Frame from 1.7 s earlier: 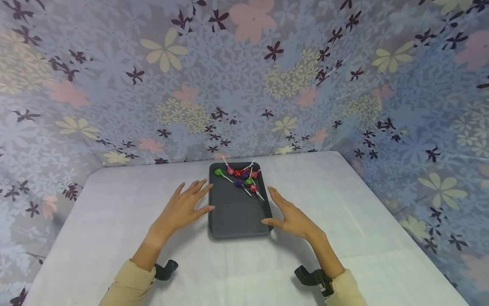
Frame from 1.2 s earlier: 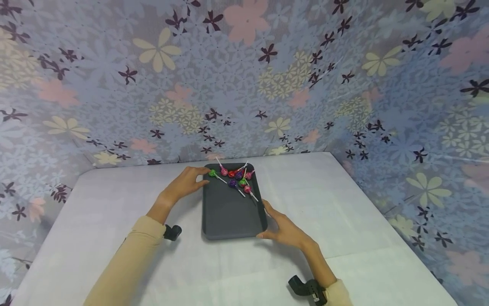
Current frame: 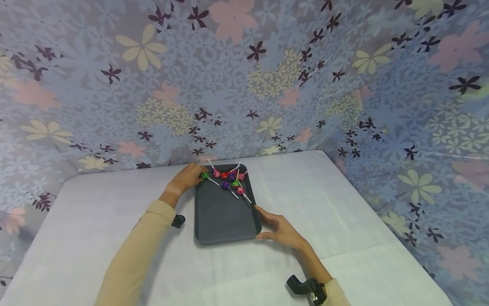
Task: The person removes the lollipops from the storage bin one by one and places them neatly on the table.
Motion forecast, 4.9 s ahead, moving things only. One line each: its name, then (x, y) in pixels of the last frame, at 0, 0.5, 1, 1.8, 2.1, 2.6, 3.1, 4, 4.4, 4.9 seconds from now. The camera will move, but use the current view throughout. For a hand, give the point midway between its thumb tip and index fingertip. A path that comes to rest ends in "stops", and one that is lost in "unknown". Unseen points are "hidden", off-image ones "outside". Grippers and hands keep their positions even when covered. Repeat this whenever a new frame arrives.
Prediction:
green lollipop: (205, 177) (207, 178) (201, 175) (158, 188) (155, 190) (138, 191) (128, 192) stops
left hand: (213, 176) (214, 179) (208, 175) (169, 186) (163, 189) (148, 190) (137, 189) (140, 191) (141, 190) (159, 179)

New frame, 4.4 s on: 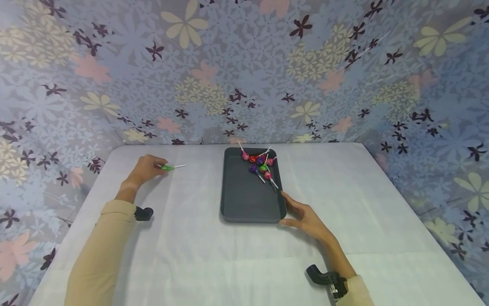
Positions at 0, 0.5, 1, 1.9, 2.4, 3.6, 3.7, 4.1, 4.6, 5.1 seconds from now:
purple lollipop: (254, 169) (254, 169) (254, 169) (254, 169) (255, 170) (252, 171) (253, 171) (252, 169) (249, 169) (239, 170)
left hand: (174, 167) (191, 158) (235, 160) (263, 164) (261, 168) (260, 171) (260, 171) (259, 168) (256, 168) (247, 170)

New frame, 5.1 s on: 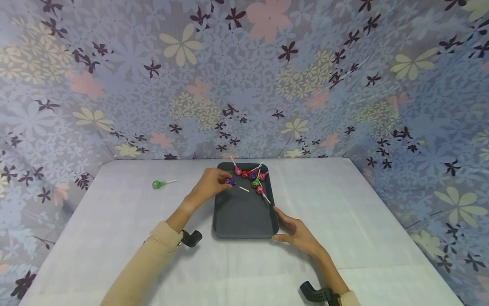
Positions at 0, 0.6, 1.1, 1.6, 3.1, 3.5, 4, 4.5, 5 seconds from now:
purple lollipop: (231, 182) (199, 180) (178, 182) (164, 188) (158, 192) stops
left hand: (239, 181) (209, 180) (186, 181) (172, 187) (167, 192) (166, 191) (164, 191) (167, 186) (187, 179)

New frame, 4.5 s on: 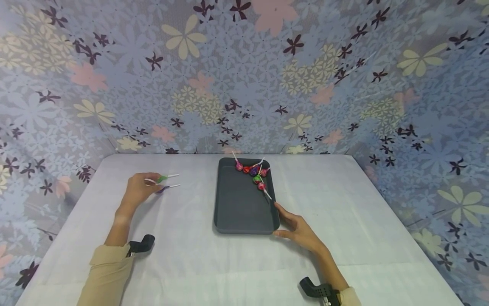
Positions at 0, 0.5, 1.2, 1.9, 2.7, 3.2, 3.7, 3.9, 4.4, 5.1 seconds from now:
pink lollipop: (261, 185) (261, 185) (261, 185) (261, 185) (262, 186) (261, 190) (260, 192) (259, 192) (252, 188) (236, 179)
left hand: (168, 181) (189, 175) (240, 174) (264, 181) (270, 186) (270, 188) (268, 191) (268, 191) (261, 187) (246, 181)

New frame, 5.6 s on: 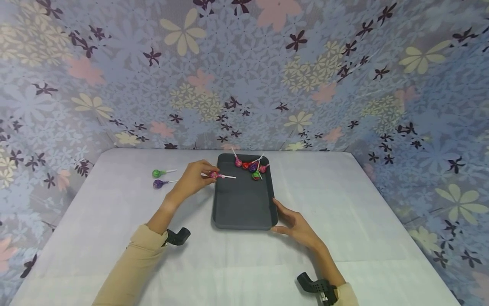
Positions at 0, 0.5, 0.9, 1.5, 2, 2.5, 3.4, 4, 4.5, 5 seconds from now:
pink lollipop: (215, 175) (190, 178) (170, 182) (154, 191) (154, 193) stops
left hand: (224, 175) (200, 178) (180, 182) (165, 190) (165, 192) stops

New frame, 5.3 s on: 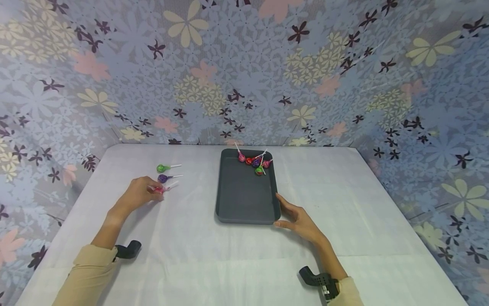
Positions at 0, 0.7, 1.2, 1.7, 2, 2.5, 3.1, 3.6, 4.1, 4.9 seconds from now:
left hand: (170, 191) (170, 189) (170, 190) (170, 192) (167, 191) (167, 189) (178, 179) (217, 168) (240, 160) (246, 158)

